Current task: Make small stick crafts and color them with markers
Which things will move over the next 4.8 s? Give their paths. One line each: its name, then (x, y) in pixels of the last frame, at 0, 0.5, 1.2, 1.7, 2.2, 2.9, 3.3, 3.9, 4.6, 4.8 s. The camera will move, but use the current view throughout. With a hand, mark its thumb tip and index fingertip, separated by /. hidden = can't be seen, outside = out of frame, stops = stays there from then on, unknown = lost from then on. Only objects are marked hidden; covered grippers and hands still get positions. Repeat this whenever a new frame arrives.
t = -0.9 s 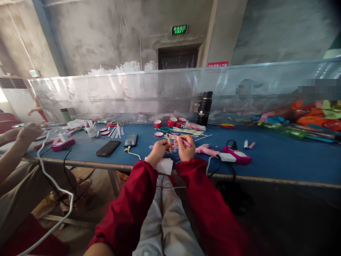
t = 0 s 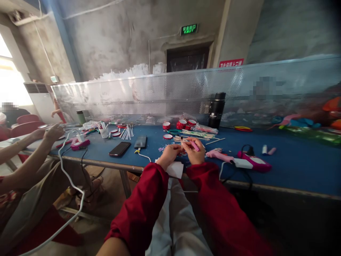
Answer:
right hand: (182, 142)/(187, 140) (181, 142)/(186, 140) (182, 142)/(186, 140) (183, 142)/(187, 140) (183, 142)/(187, 141) (183, 142)/(186, 141) (183, 142)/(186, 141) (183, 142)/(186, 141) (192, 138)/(189, 138) (194, 139)/(188, 137)

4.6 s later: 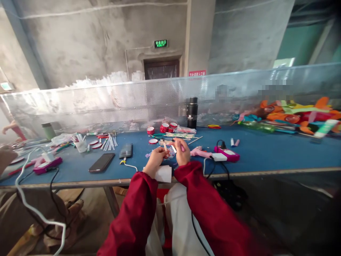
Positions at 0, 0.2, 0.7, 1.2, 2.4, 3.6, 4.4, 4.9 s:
right hand: (176, 141)/(172, 140) (177, 141)/(172, 139) (170, 145)/(172, 148) stops

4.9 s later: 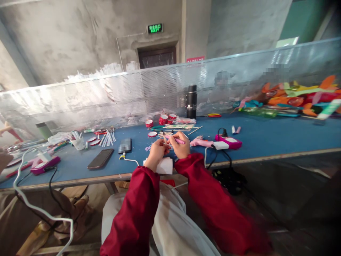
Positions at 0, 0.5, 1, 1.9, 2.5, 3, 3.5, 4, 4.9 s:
pink marker: (178, 140) (178, 140) (178, 140) (179, 141) (179, 141) (193, 121) (175, 124) (176, 122) (179, 119)
bunch of thin wooden sticks: (179, 127) (179, 127) (179, 127) (179, 127) (179, 127) (179, 127) (172, 125) (174, 126) (180, 128)
left hand: (169, 146)/(168, 143) (167, 146)/(168, 144) (168, 145)/(168, 145) (167, 144)/(168, 144) (169, 143)/(168, 144) (165, 140)/(165, 143) (168, 142)/(170, 148) stops
right hand: (171, 136)/(172, 140) (171, 136)/(172, 139) (171, 137)/(172, 140) (172, 136)/(173, 140) (171, 136)/(172, 140) (182, 126)/(185, 123) (174, 127)/(173, 125) unknown

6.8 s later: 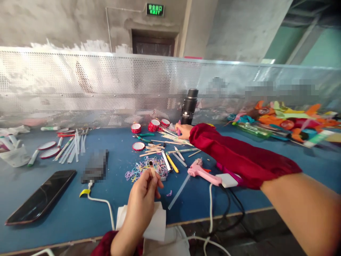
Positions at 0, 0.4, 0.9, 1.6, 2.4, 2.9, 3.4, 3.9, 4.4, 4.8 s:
pink marker: (178, 129) (182, 138) (188, 148) (170, 157) (175, 176) (175, 178) (174, 182) (175, 180) stops
wooden craft stick with black tip: (152, 169) (148, 167) (117, 167) (136, 161) (152, 167) stops
bunch of thin wooden sticks: (174, 137) (172, 137) (183, 149) stops
left hand: (157, 175)/(159, 182) (156, 172)/(156, 178) (131, 168)/(131, 171) (145, 165)/(144, 169) (160, 173)/(157, 178) (157, 172)/(155, 178) (158, 172)/(155, 179) stops
right hand: (180, 139)/(177, 133) (185, 144)/(181, 140) (180, 154)/(179, 150) (158, 165)/(164, 160) (165, 169)/(165, 167) (166, 171)/(166, 175) (163, 173)/(165, 177) (164, 171)/(165, 175) stops

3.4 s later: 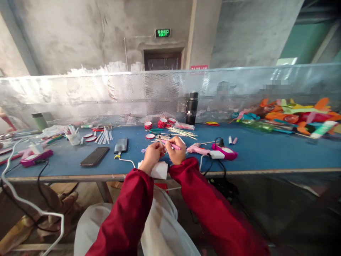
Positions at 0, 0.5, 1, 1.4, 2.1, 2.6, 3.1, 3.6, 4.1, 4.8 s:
right hand: (167, 141)/(168, 144) (167, 140)/(169, 144) (168, 140)/(169, 143) (168, 140)/(169, 144) (169, 140)/(169, 143) (168, 140)/(169, 143) (166, 139)/(165, 139) (164, 142)/(166, 138) (173, 138)/(170, 137) (167, 141)/(168, 144)

